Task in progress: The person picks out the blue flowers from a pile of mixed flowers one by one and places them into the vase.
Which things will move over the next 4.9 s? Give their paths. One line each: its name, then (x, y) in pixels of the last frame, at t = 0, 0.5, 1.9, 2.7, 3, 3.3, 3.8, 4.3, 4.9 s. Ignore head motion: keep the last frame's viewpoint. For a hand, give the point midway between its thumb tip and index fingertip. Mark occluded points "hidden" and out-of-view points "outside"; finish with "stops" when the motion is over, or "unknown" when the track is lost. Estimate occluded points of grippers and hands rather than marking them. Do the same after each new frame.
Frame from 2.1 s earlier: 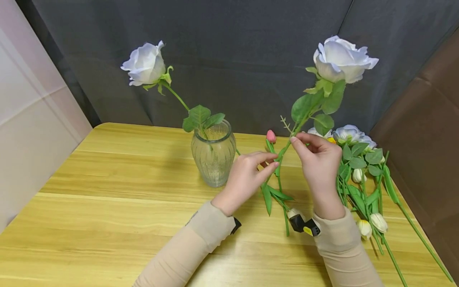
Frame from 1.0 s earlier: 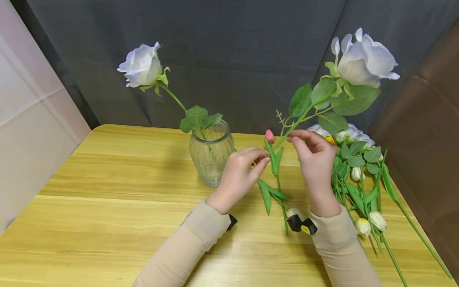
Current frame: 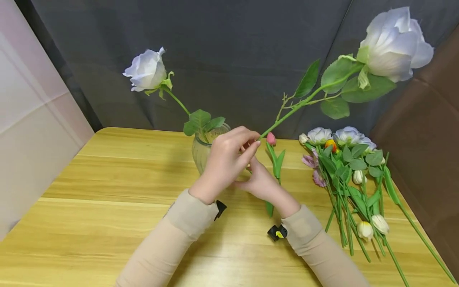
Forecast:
pale blue rose with leafy stem: (337, 82) (353, 84) (320, 37) (268, 50) (255, 52) (257, 56) (276, 96) (262, 96) (246, 106)
left hand: (250, 141) (258, 130) (241, 107) (221, 120) (218, 126) (217, 129) (219, 132) (215, 133) (202, 137)

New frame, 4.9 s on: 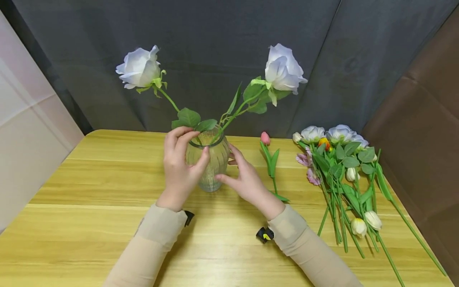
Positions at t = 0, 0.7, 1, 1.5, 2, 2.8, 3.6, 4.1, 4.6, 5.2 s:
left hand: (193, 139) (181, 145) (180, 148) (182, 146) stops
right hand: (212, 159) (216, 158) (219, 160) (230, 158) (245, 153) (282, 145) (314, 150) (324, 159) (328, 174) (327, 185)

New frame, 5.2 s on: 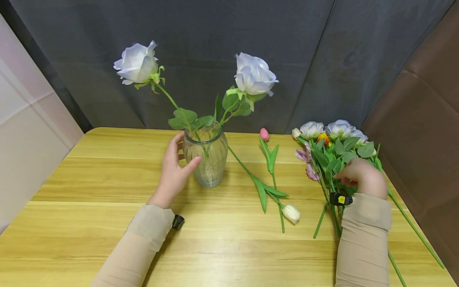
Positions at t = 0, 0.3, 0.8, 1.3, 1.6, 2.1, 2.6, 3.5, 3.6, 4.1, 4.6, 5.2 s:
large open pale blue rose: (341, 147) (339, 146) (339, 144) (339, 136) (338, 131) (327, 122) (314, 119) (289, 119) (289, 118) (278, 122) (261, 124) (244, 130)
left hand: (185, 144) (185, 144) (185, 144) (184, 144) (184, 144) (185, 144) (185, 144) (185, 144) (185, 144) (185, 144) (181, 147) (184, 159)

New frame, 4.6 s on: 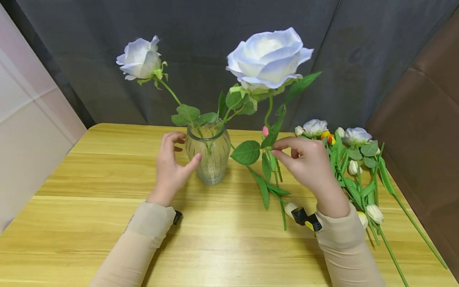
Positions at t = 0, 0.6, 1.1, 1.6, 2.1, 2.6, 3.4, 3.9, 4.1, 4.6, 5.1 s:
large open pale blue rose: (267, 121) (249, 127) (241, 129) (247, 129) (246, 131) (240, 132) (233, 129) (209, 111) (192, 102) (165, 82) (146, 84)
left hand: (184, 144) (187, 156) (220, 177) (231, 180) (233, 184) (233, 186) (230, 182) (220, 171) (214, 166) (204, 155) (201, 151)
right hand: (262, 151) (248, 157) (239, 163) (235, 165) (233, 167) (230, 168) (239, 154) (229, 156) (224, 157) (216, 157) (212, 156)

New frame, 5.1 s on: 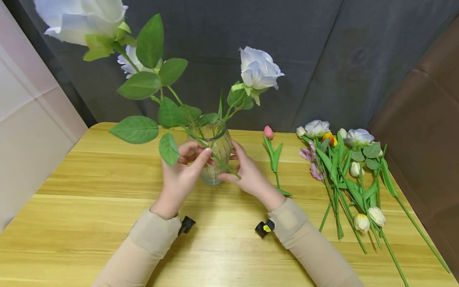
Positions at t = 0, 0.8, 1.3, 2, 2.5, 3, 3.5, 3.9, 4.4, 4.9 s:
large open pale blue rose: (147, 84) (77, 87) (54, 80) (63, 80) (88, 82) (123, 79) (147, 70) (151, 79) (138, 123) (138, 123)
left hand: (202, 151) (177, 134) (162, 118) (161, 118) (175, 124) (185, 127) (189, 128) (190, 131) (191, 129) (191, 142)

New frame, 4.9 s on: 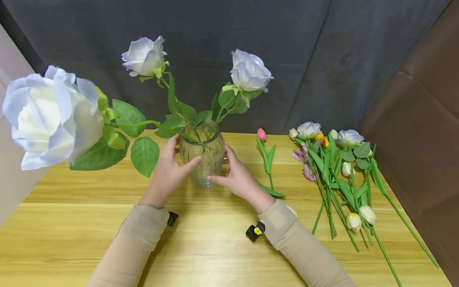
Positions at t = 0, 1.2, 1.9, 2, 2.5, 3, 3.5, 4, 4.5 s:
right hand: (204, 159) (211, 161) (279, 160) (290, 160) (314, 169) (311, 174) (308, 181) (305, 184) (303, 181)

